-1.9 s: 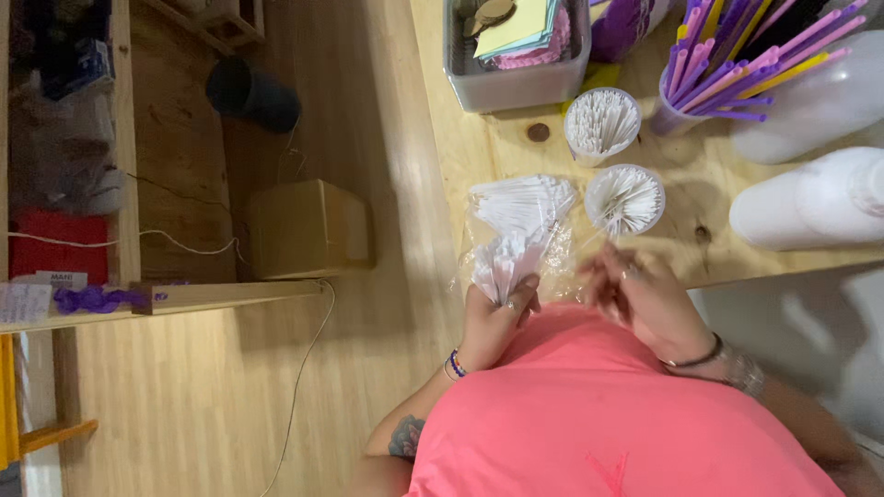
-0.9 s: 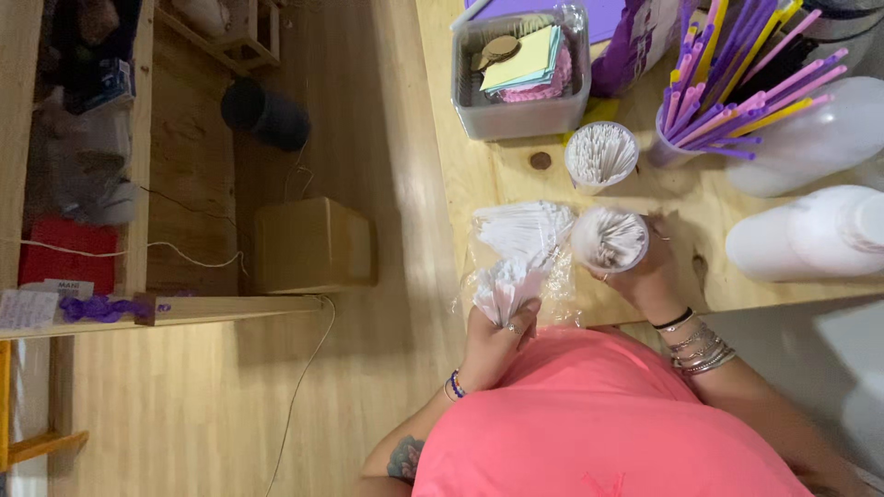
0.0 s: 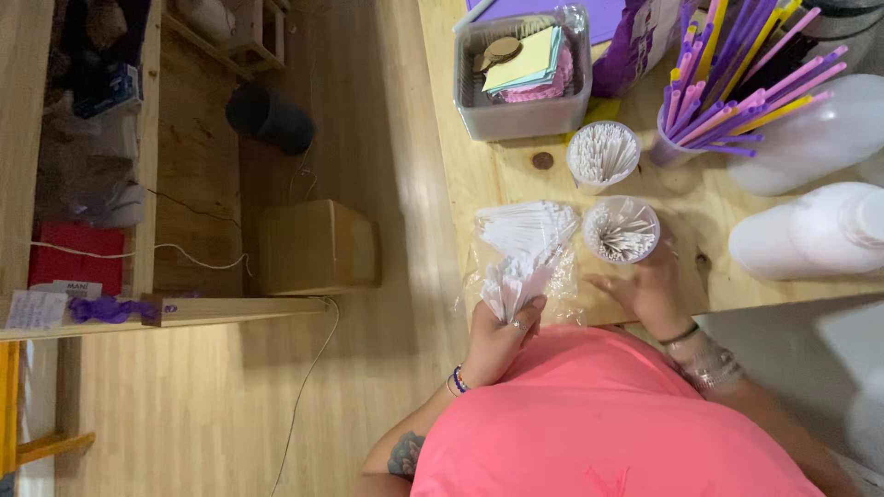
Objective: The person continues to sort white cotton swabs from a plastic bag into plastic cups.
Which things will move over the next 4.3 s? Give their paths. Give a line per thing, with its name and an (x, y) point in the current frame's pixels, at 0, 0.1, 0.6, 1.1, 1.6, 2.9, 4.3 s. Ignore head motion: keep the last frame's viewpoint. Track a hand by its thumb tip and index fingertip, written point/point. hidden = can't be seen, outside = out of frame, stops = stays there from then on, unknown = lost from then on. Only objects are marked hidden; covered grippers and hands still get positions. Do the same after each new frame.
bunch of white swabs: (512, 289) (509, 288) (522, 292) (535, 304) (515, 289) (517, 289) (519, 274)
left hand: (542, 302)/(536, 327) (538, 301)/(533, 327) (549, 305)/(532, 338) (577, 314)/(565, 337) (542, 293)/(548, 319) (540, 307)/(531, 329) (554, 288)/(557, 298)
right hand: (587, 280)/(635, 215) (602, 278)/(685, 216) (594, 286)/(622, 219) (560, 311)/(560, 322) (620, 252)/(598, 272) (587, 319)/(583, 314) (616, 285)/(610, 272)

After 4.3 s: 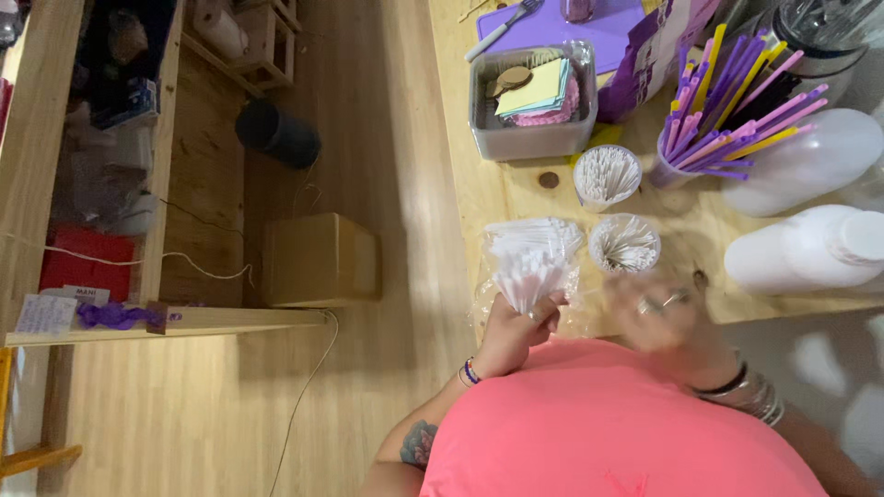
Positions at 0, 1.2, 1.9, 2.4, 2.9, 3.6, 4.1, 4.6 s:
bunch of white swabs: (528, 280) (549, 291) (536, 284) (545, 292) (531, 285) (549, 292) (538, 288) (563, 295)
left hand: (560, 293)/(563, 303) (582, 313)/(583, 340) (569, 301)/(567, 320) (581, 313)/(579, 335) (563, 298)/(564, 319) (575, 317)/(575, 331) (565, 305)/(565, 322) (594, 317)/(585, 349)
right hand: (620, 291)/(613, 278) (628, 313)/(619, 298) (664, 258)/(661, 251) (606, 324)/(600, 312) (631, 257)/(644, 255) (615, 315)/(615, 304) (639, 259)/(650, 256) (607, 328)/(598, 314)

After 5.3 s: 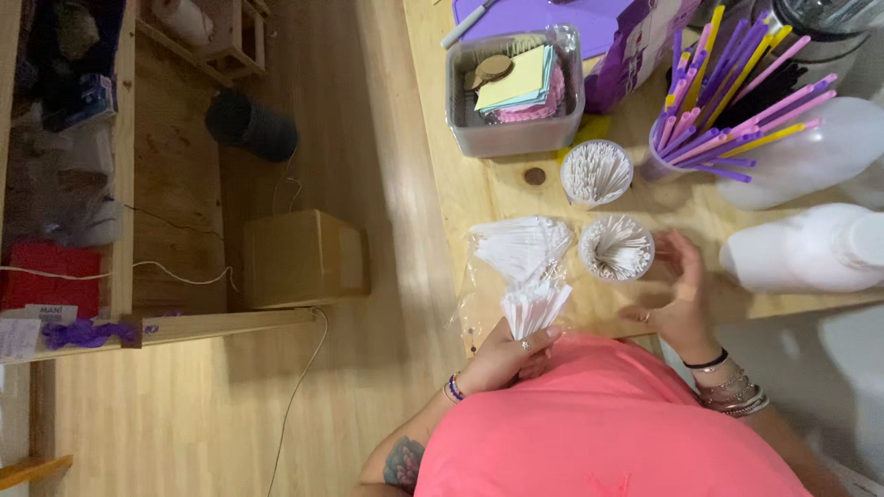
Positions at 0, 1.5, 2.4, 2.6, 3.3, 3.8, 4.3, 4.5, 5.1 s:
bunch of white swabs: (532, 309) (561, 331) (497, 304) (488, 297) (483, 305) (450, 315) (457, 315) (456, 315) (484, 317)
single white swab: hidden hidden (573, 239) (573, 239) (573, 239) (598, 270) (594, 282) (613, 297) hidden
left hand: (561, 325)/(551, 350) (588, 346)/(595, 347) (525, 312)/(523, 343) (514, 305)/(518, 324) (505, 321)/(500, 336) (472, 329)/(459, 356) (480, 333)/(461, 359) (477, 330)/(460, 357) (504, 340)/(500, 355)
right hand: (613, 313)/(676, 230) (597, 304)/(586, 238) (612, 305)/(613, 302) (593, 307)/(593, 281) (603, 273)/(605, 273) (644, 309)/(642, 317) (633, 295)/(623, 297) (651, 307)/(645, 310) (660, 250)/(647, 256)

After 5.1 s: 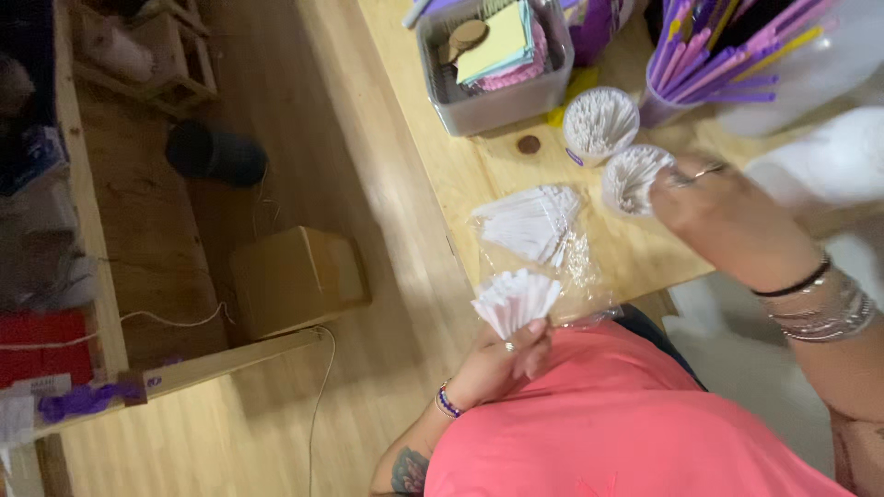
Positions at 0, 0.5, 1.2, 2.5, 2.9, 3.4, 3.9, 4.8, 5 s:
bunch of white swabs: (515, 304) (608, 303) (584, 279) (563, 259) (561, 256) (577, 270) (593, 270) (597, 295) (602, 292)
left hand: (543, 323)/(541, 340) (643, 320)/(654, 331) (615, 286)/(622, 301) (595, 267)/(600, 284) (595, 265)/(600, 283) (607, 283)/(613, 287) (633, 295)/(631, 304) (632, 313)/(639, 333) (636, 307)/(648, 333)
right hand: (683, 197)/(671, 206) (674, 221)/(667, 175) (692, 225)/(675, 213) (673, 205)/(663, 198) (666, 201)/(681, 179) (693, 205)/(695, 199) (635, 293)/(620, 281) (663, 251)/(679, 242) (655, 307)/(647, 299)

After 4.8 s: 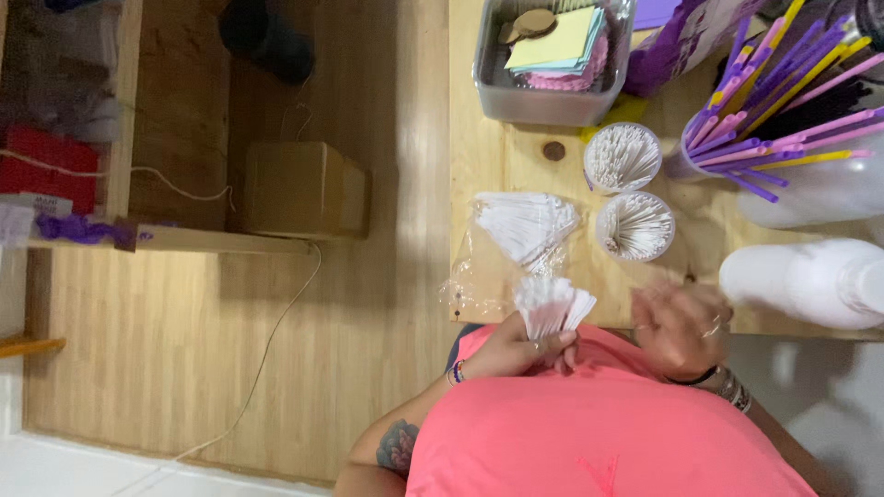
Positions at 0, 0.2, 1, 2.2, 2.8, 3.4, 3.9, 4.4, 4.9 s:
bunch of white swabs: (552, 308) (559, 307) (546, 291) (559, 302) (547, 296) (548, 298) (548, 297) (553, 296) (546, 303)
left hand: (575, 335)/(574, 355) (581, 332)/(582, 358) (569, 311)/(565, 329) (583, 331)/(580, 342) (567, 324)/(564, 337) (567, 325)/(565, 349) (565, 323)/(557, 352) (570, 324)/(563, 346) (566, 335)/(568, 348)
right hand: (627, 293)/(645, 291) (594, 338)/(591, 329) (630, 246)/(670, 229) (595, 328)/(588, 314) (654, 231)/(654, 234) (649, 246)/(667, 222) (592, 253)/(619, 197) (595, 256)/(676, 202) (599, 267)/(680, 222)

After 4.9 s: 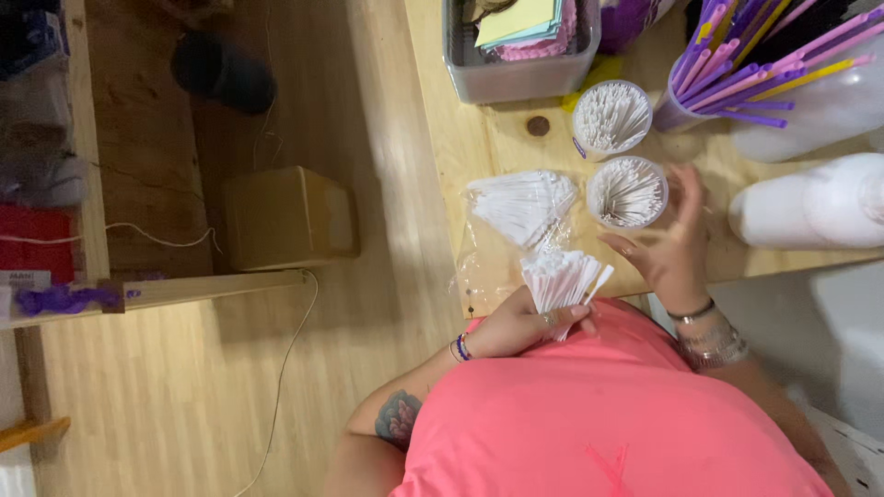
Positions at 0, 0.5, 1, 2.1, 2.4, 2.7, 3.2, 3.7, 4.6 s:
bunch of white swabs: (561, 280) (545, 294) (521, 321) (504, 317) (502, 317) (504, 308) (525, 292) (566, 290) (562, 309)
single white swab: hidden hidden hidden hidden (541, 322) (574, 297) (694, 203) hidden hidden
left hand: (588, 308)/(593, 322) (567, 322)/(581, 324) (535, 352)/(540, 380) (517, 349)/(519, 373) (515, 348)/(520, 374) (517, 338)/(520, 367) (546, 318)/(550, 345) (592, 312)/(602, 341) (591, 327)/(605, 351)
right hand: (606, 234)/(680, 171) (611, 315)/(599, 290) (639, 242)/(651, 234) (588, 304)/(600, 317) (535, 345)/(534, 323) (589, 285)/(582, 275) (651, 196)/(671, 207) (662, 220)/(661, 190) (614, 225)/(618, 173)

